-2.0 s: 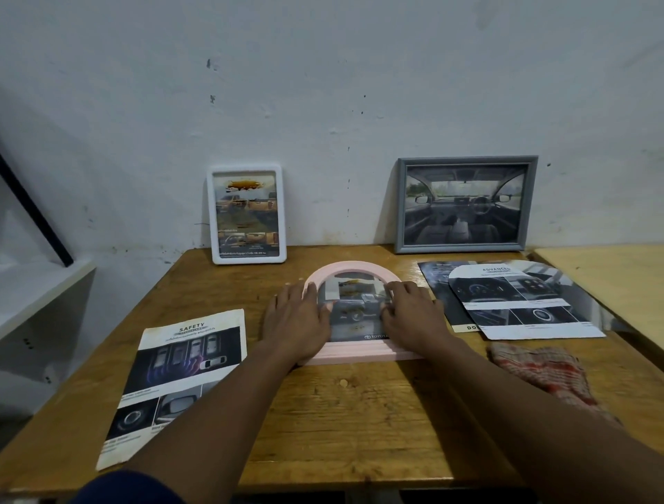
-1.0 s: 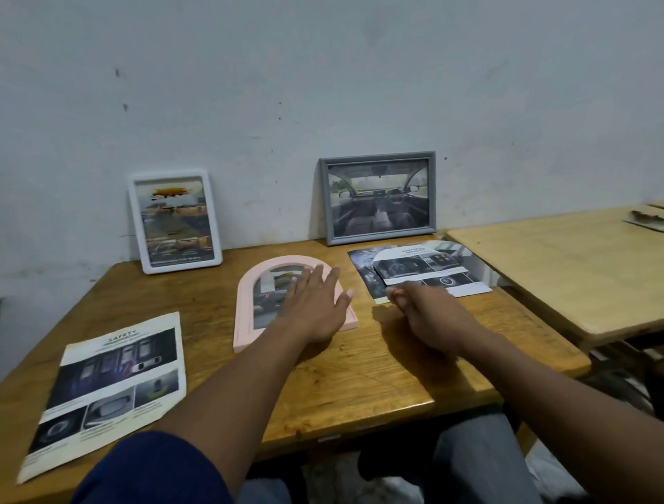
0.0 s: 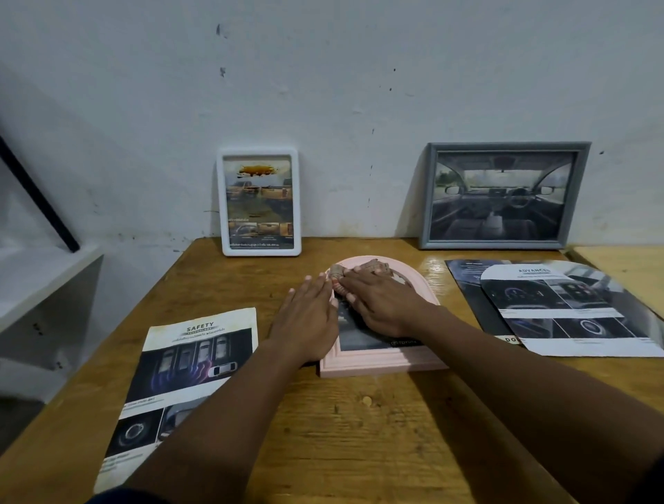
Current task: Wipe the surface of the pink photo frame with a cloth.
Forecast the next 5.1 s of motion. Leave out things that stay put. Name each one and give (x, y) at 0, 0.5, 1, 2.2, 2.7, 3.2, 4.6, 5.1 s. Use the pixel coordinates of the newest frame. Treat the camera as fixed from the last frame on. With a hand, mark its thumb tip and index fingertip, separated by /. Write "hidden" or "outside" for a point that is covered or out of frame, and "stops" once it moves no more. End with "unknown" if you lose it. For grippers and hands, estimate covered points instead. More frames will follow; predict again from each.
red checked cloth: (363, 273) (391, 275) (360, 283) (380, 314) (405, 333) (425, 254) (388, 365) (344, 313)
left hand: (334, 299)/(330, 274) (339, 297)/(329, 276) (338, 293)/(332, 274) (338, 296)/(330, 274) (337, 295)/(329, 275) (363, 298)/(346, 270) (408, 373)/(399, 310) (339, 313)/(329, 284)
right hand: (350, 295)/(342, 278) (375, 299)/(382, 283) (351, 305)/(334, 288) (346, 354)/(352, 327) (422, 348)/(398, 337) (434, 245)/(425, 243) (406, 300)/(403, 290) (403, 310)/(410, 283)

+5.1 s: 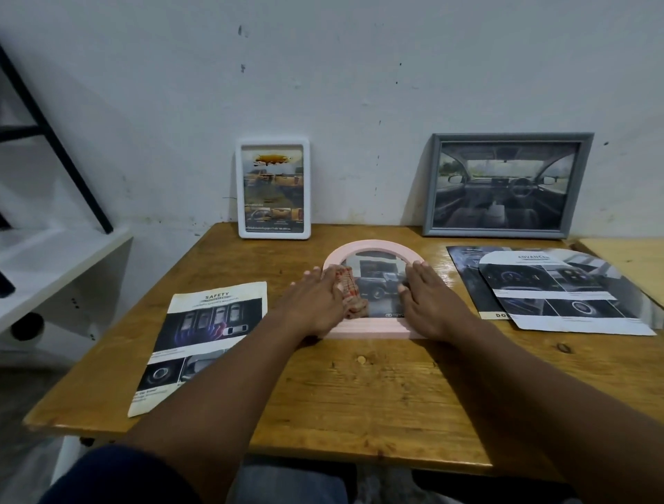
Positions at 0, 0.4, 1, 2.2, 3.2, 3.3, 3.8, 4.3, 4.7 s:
pink arched photo frame: (375, 285) (375, 285) (375, 285) (375, 285) (369, 194) (368, 190) (367, 180) stops
red checked cloth: (348, 292) (367, 254) (368, 248) (512, 355) (490, 333) stops
left hand: (341, 287)/(334, 263) (365, 251)/(353, 229) (347, 263)/(337, 241) (349, 270)/(328, 250) (336, 225)/(312, 198) (337, 221)/(313, 192) (341, 208)/(320, 177) (349, 211)/(332, 183) (343, 211)/(325, 177)
right hand: (400, 285)/(409, 263) (403, 282)/(409, 259) (364, 257)/(358, 241) (478, 330)/(475, 325) (407, 227)/(427, 191) (405, 225)/(424, 188) (393, 213)/(409, 182) (394, 213)/(406, 191) (387, 207)/(399, 179)

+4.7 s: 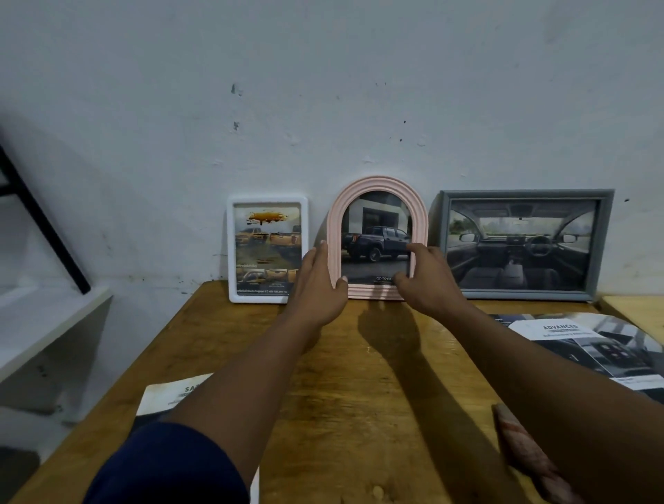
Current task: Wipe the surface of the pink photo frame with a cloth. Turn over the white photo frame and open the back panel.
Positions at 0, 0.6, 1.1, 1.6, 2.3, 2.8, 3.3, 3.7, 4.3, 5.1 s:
white photo frame: (268, 248) (267, 249) (270, 251) (329, 298) (455, 368) (386, 393) (402, 407) stops
brown back panel with stand: hidden hidden hidden hidden hidden (392, 405) (404, 413) (400, 407) (399, 402) (403, 398)
double cab truck picture: (268, 248) (268, 249) (272, 251) (331, 295) (446, 360) hidden hidden hidden hidden hidden
left hand: (347, 278)/(326, 239) (254, 283)/(233, 256) (246, 274)/(229, 256) (294, 315)/(291, 324) (383, 312)/(377, 333) (334, 304)/(342, 350) (346, 347)/(330, 354) (365, 353)/(341, 328) (366, 350)/(336, 327) (367, 351)/(340, 320)
right hand: (397, 275)/(408, 242) (310, 270)/(317, 253) (302, 264)/(306, 249) (375, 285)/(371, 276) (448, 303)/(456, 295) (417, 352)/(424, 346) (414, 362)/(424, 337) (397, 347)/(411, 331) (392, 328)/(413, 317) (391, 314)/(411, 301)

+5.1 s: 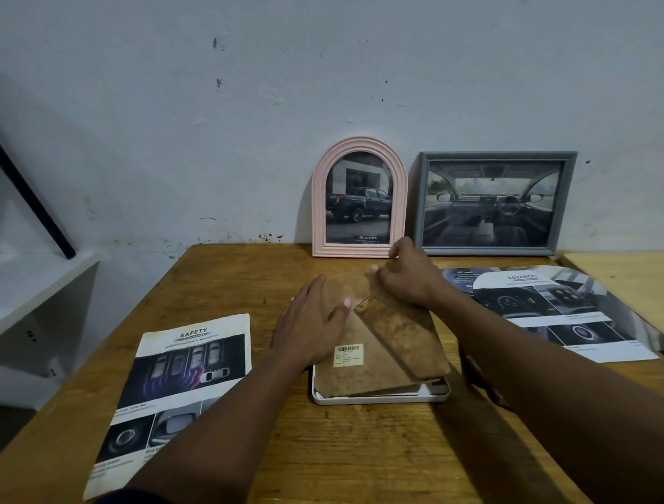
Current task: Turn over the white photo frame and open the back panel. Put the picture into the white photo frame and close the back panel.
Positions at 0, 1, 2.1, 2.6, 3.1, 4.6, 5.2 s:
brown back panel with stand: (380, 330) (487, 237) (468, 298) (466, 299) (472, 300) stops
double cab truck picture: hidden (375, 338) (375, 338) (375, 338) (375, 338) (376, 317) (639, 326)
left hand: (349, 296)/(325, 272) (442, 252)/(422, 221) (461, 312)/(443, 294) (457, 314)/(441, 293) (277, 308)/(264, 280) (355, 308)/(332, 261) (580, 329)/(554, 274)
right hand: (371, 265)/(390, 253) (521, 208)/(517, 186) (474, 305)/(469, 291) (472, 299)/(466, 280) (298, 308)/(298, 278) (391, 261)/(390, 223) (621, 260)/(614, 241)

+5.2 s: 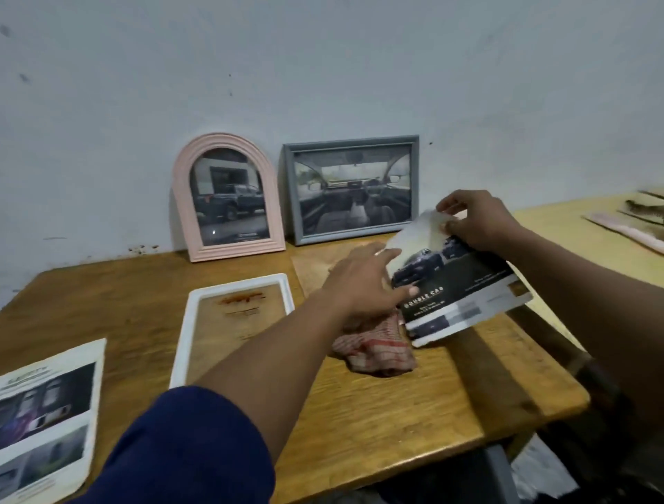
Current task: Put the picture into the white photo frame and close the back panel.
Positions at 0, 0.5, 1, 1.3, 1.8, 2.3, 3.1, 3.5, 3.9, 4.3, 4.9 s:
double cab truck picture: (451, 276) (448, 286) (437, 287) (420, 293) stops
safety brochure picture: (36, 426) (36, 426) (36, 426) (36, 426) (36, 426) (37, 431) (187, 317) (268, 325) (248, 334) stops
left hand: (415, 288)/(398, 244) (428, 296)/(409, 284) (404, 287)/(394, 262) (291, 276)/(282, 247) outside outside (137, 322)/(118, 291) (222, 325)/(211, 294) (208, 329)/(203, 305) (210, 330)/(209, 314) (217, 320)/(206, 294)
right hand: (443, 223)/(439, 209) (433, 265)/(429, 252) (419, 267)/(417, 246) (302, 256)/(302, 232) (21, 416)/(56, 347) (14, 420)/(41, 340) (173, 296)/(174, 233) (269, 311)/(277, 260) (238, 320)/(245, 294) (238, 314)/(246, 292) (238, 310)/(244, 287)

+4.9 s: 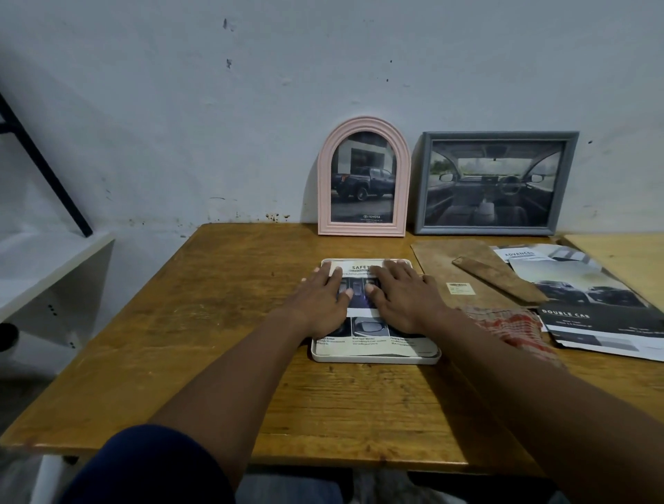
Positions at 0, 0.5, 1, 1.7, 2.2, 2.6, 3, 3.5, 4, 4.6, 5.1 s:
brown back panel with stand: (467, 275) (467, 275) (467, 275) (460, 272) (405, 272) (376, 298) (374, 313) (377, 316) (384, 317) (388, 321) (389, 323)
left hand: (350, 288)/(338, 265) (351, 297)/(338, 268) (351, 273)/(340, 255) (355, 271)/(339, 255) (343, 266)/(333, 250) (336, 277)/(333, 260) (337, 290)/(334, 273) (336, 285)/(334, 273) (323, 277)/(334, 272) (326, 284)/(341, 276) (348, 303)/(334, 271)
right hand: (370, 284)/(372, 264) (371, 307)/(374, 284) (399, 262)/(398, 252) (467, 272)/(472, 260) (411, 263)/(412, 251) (375, 282)/(380, 273) (366, 295)/(376, 285) (372, 291)/(384, 278) (376, 273)/(387, 258) (391, 264)/(393, 260) (402, 264)/(397, 267)

